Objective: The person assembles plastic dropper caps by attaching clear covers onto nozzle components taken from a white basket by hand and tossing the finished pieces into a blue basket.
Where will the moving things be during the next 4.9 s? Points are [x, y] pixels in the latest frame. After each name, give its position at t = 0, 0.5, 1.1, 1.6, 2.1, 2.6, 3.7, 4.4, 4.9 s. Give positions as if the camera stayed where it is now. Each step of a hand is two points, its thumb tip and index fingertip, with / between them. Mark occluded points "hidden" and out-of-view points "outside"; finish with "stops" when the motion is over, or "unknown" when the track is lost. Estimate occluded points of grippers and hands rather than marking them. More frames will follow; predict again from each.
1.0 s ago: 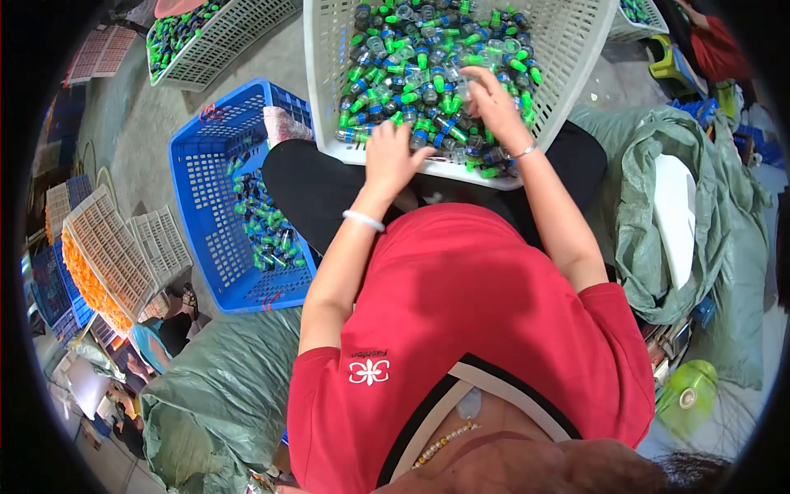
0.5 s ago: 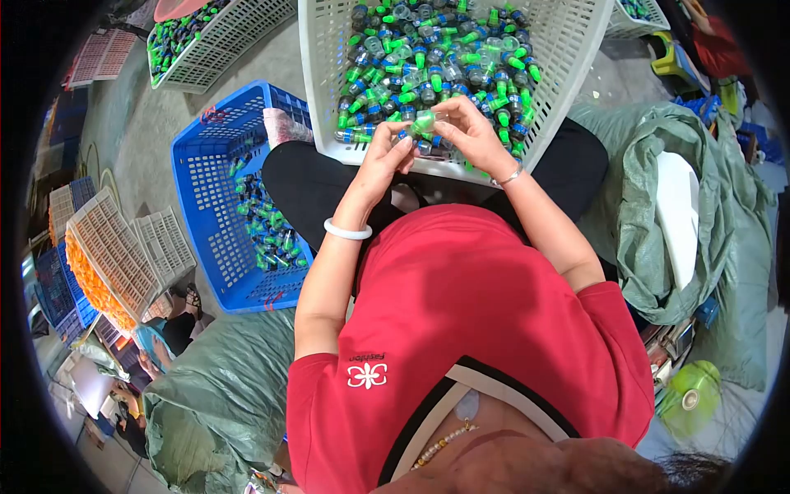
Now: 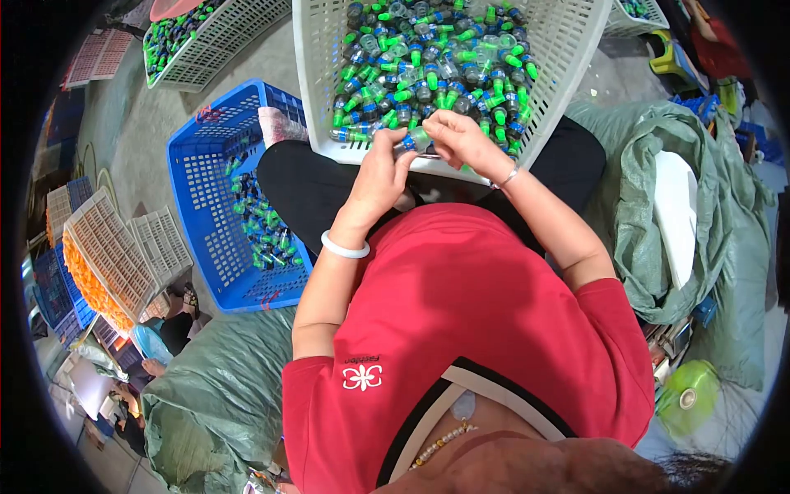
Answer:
green-tipped nozzle with blue collar: [407, 143] [401, 150] [237, 183] hidden hidden hidden hidden hidden hidden
clear plastic cover: [421, 137] [419, 148] [229, 177] hidden hidden hidden hidden hidden hidden
green-tipped nozzle with blue collar: hidden hidden hidden [380, 123] [410, 127] [398, 138] hidden hidden hidden
clear plastic cover: hidden hidden hidden [455, 85] [428, 119] [416, 132] hidden hidden hidden
left hand: [410, 153]/[399, 129] [400, 157]/[399, 147] [292, 154]/[279, 141] [390, 134]/[378, 121] [418, 140]/[409, 119] [404, 148]/[399, 127] [385, 142]/[383, 130] [407, 134]/[397, 119] [389, 126]/[387, 114]
right hand: [427, 125]/[427, 135] [416, 164]/[414, 140] [444, 70]/[445, 55] [454, 92]/[455, 74] [433, 120]/[429, 110] [418, 137]/[422, 126] [480, 62]/[481, 43] [450, 74]/[450, 75] [477, 88]/[474, 89]

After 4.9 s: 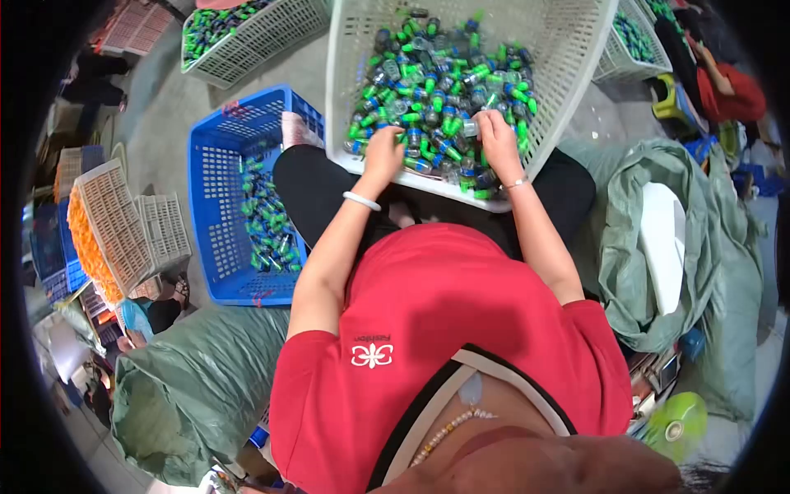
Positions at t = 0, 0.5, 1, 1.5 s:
clear plastic cover: [469, 127] [463, 136] [440, 149] [443, 161]
left hand: [399, 145]/[399, 134] [415, 136]/[401, 129] [427, 160]/[423, 141] [428, 163]/[424, 156]
right hand: [480, 116]/[477, 117] [474, 125]/[473, 129] [443, 133]/[446, 133] [442, 159]/[444, 148]

